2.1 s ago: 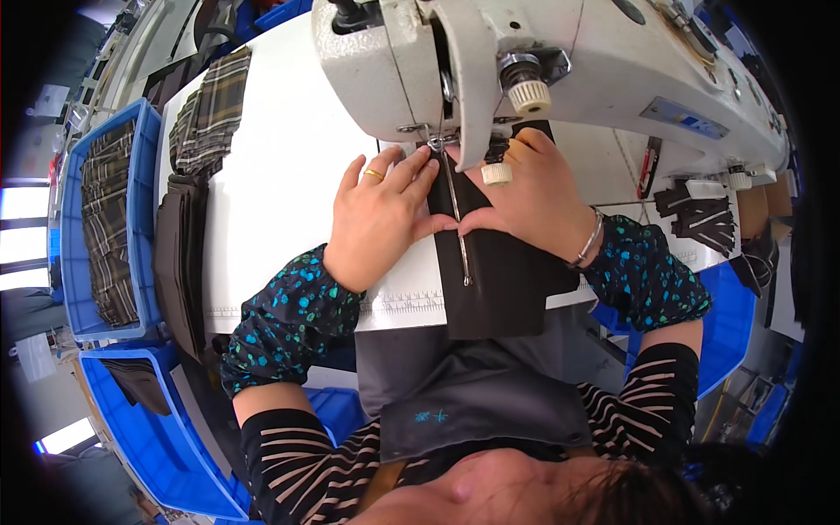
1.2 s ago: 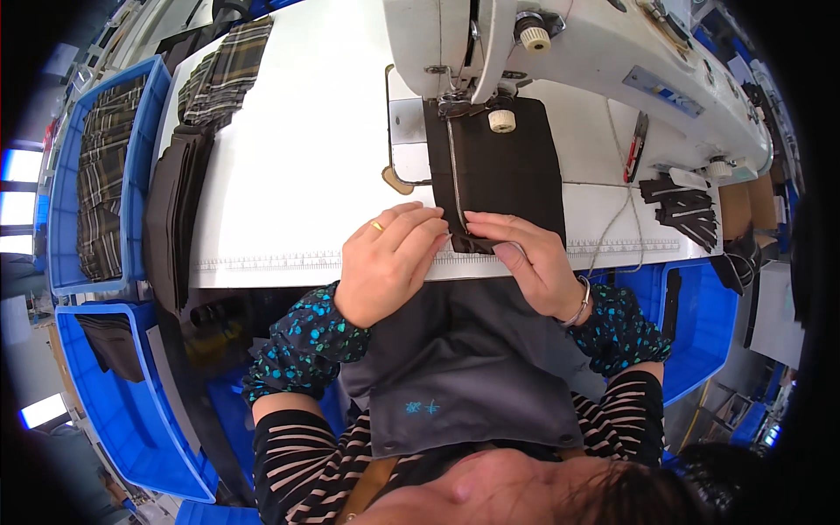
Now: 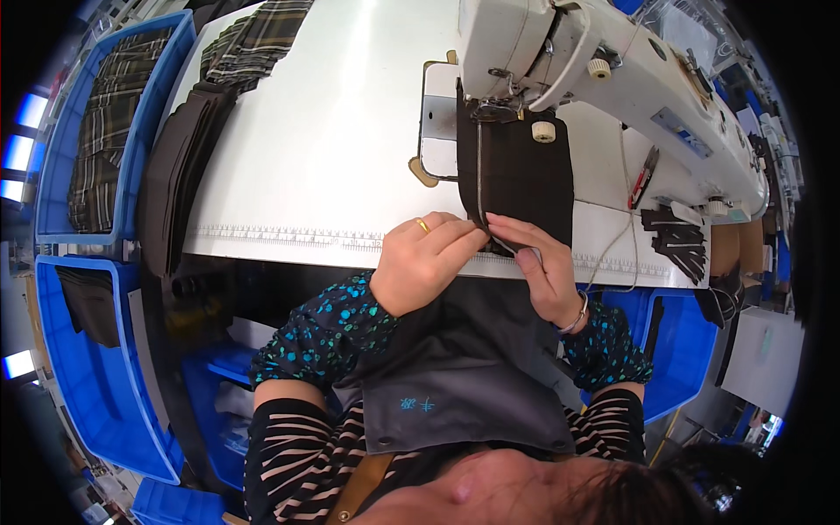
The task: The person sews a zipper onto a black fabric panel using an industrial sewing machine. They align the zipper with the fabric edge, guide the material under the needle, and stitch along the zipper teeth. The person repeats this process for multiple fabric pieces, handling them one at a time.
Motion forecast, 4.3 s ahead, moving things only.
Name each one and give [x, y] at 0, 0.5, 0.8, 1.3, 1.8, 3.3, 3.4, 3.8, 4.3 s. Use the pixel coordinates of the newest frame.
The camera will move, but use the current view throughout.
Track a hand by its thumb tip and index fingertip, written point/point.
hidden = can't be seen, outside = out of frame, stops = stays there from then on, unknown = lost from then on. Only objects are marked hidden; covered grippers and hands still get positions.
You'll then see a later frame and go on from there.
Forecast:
black fabric panel with zipper: [518, 177] [519, 189] [533, 191] [526, 193] [512, 189] [499, 172] [499, 172] [510, 167] [508, 141]
left hand: [467, 249]/[479, 232] [461, 266]/[465, 252] [470, 266]/[466, 253] [464, 269]/[460, 259] [442, 290]/[446, 275] [461, 190]/[460, 134] [461, 190]/[460, 136] [458, 220]/[468, 176] [467, 175]/[470, 140]
right hand: [516, 248]/[495, 229] [598, 200]/[584, 172] [566, 256]/[555, 238] [533, 277]/[529, 258] [478, 277]/[475, 241] [479, 207]/[493, 155] [479, 208]/[493, 155] [480, 244]/[484, 189] [484, 203]/[488, 154]

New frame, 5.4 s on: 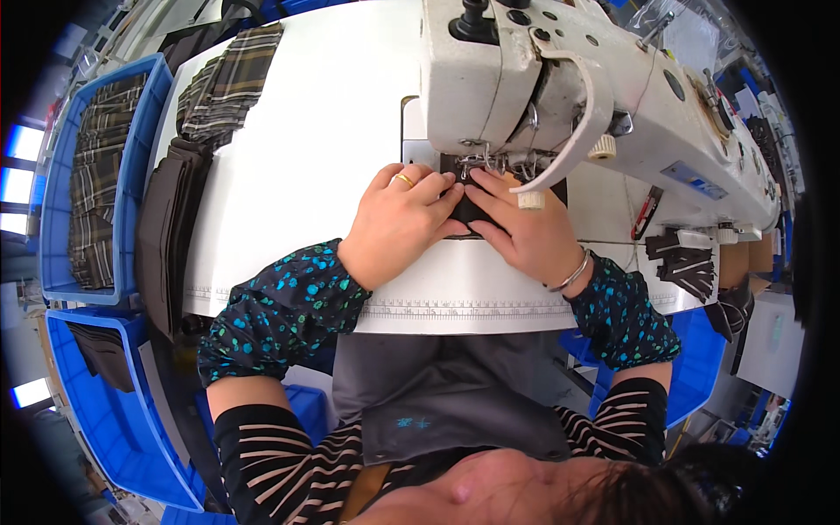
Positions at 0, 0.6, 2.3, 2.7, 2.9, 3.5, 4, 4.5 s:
black fabric panel with zipper: [499, 173] [496, 170] [505, 184] [507, 171] [506, 171] [506, 165] [522, 211] [527, 219]
left hand: [456, 229]/[457, 190] [456, 210]/[458, 180] [466, 211]/[466, 178] [458, 208]/[457, 180] [460, 208]/[456, 181] [475, 285]/[488, 268] [479, 314]/[463, 283] [469, 231]/[475, 193]
right hand: [483, 220]/[476, 188] [481, 208]/[472, 178] [769, 228]/[763, 218] [776, 203]/[774, 198] [768, 227]/[768, 218] [558, 199]/[546, 177] [482, 283]/[489, 252] [489, 230]/[491, 208]

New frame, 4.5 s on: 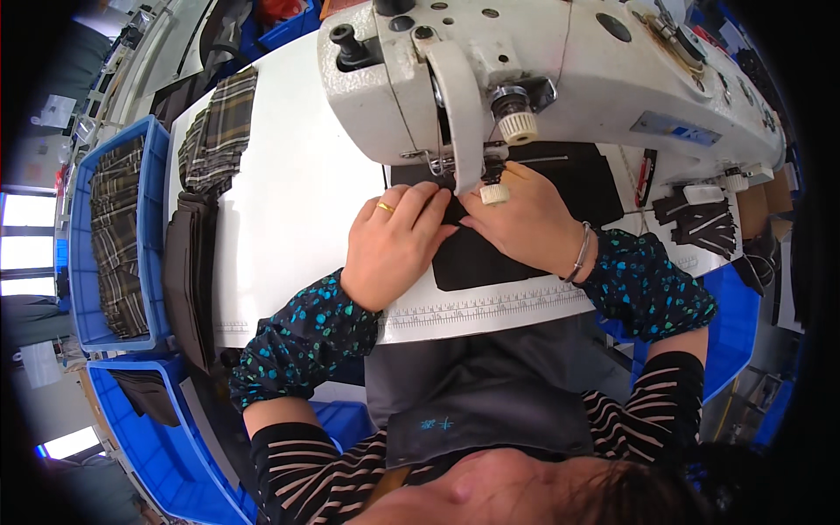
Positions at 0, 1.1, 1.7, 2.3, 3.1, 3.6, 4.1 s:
left hand: [450, 230]/[447, 194] [448, 220]/[446, 183] [456, 229]/[444, 191] [435, 186]/[421, 184] [453, 230]/[445, 200] [457, 228]/[449, 194] [458, 222]/[448, 186]
right hand: [471, 226]/[469, 204] [472, 207]/[477, 193] [474, 208]/[477, 193] [475, 210]/[472, 194] [482, 209]/[473, 186] [482, 210]/[479, 195] [481, 203]/[477, 191]

